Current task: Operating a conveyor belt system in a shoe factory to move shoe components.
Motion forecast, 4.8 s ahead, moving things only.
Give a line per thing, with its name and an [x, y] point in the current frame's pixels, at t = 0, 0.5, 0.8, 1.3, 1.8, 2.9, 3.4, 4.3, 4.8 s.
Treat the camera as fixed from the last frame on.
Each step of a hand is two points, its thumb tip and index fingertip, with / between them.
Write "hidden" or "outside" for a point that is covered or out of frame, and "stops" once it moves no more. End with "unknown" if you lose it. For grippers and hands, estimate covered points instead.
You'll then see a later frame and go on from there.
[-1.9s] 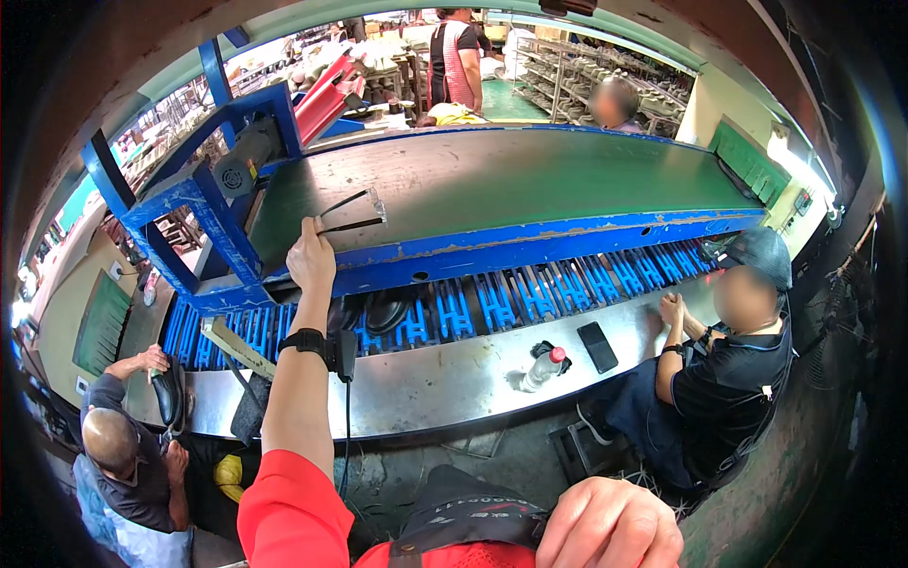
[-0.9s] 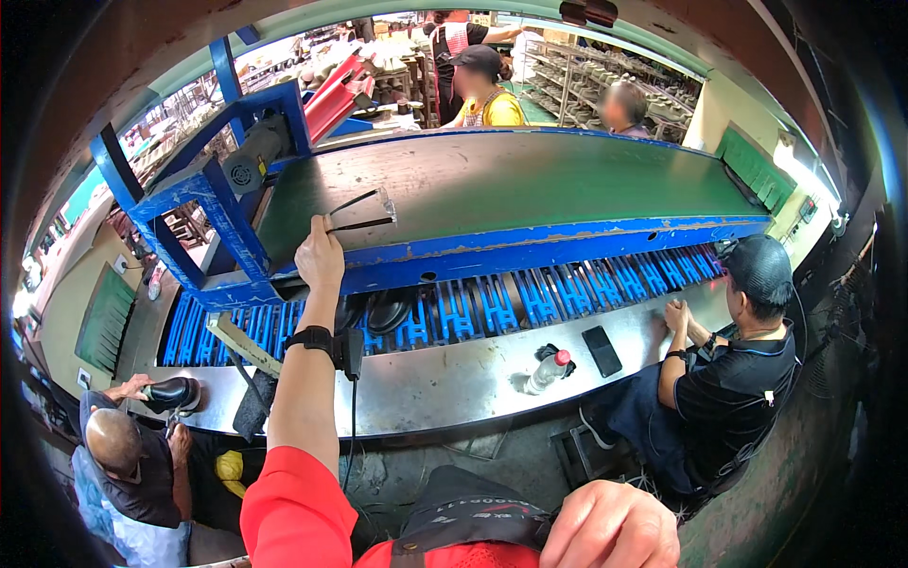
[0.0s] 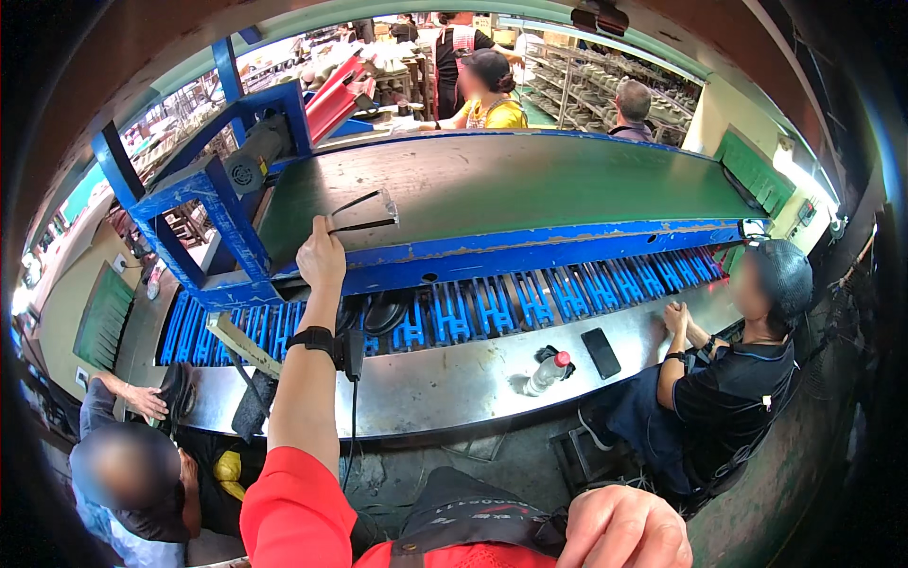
right hand: outside outside outside outside outside outside outside [476, 276]/[486, 236] [481, 279]/[485, 237]

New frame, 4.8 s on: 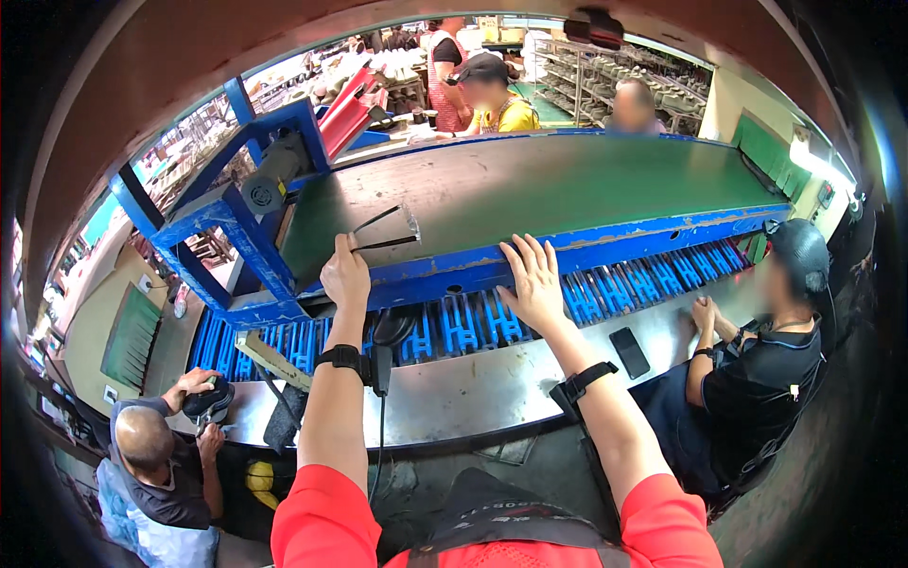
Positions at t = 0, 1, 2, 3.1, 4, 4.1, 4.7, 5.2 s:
right hand: [506, 285]/[508, 244] [506, 288]/[508, 244] [511, 285]/[509, 241] [509, 289]/[502, 241] [515, 285]/[504, 245] [530, 281]/[518, 243] [567, 275]/[572, 231] [525, 285]/[531, 243]

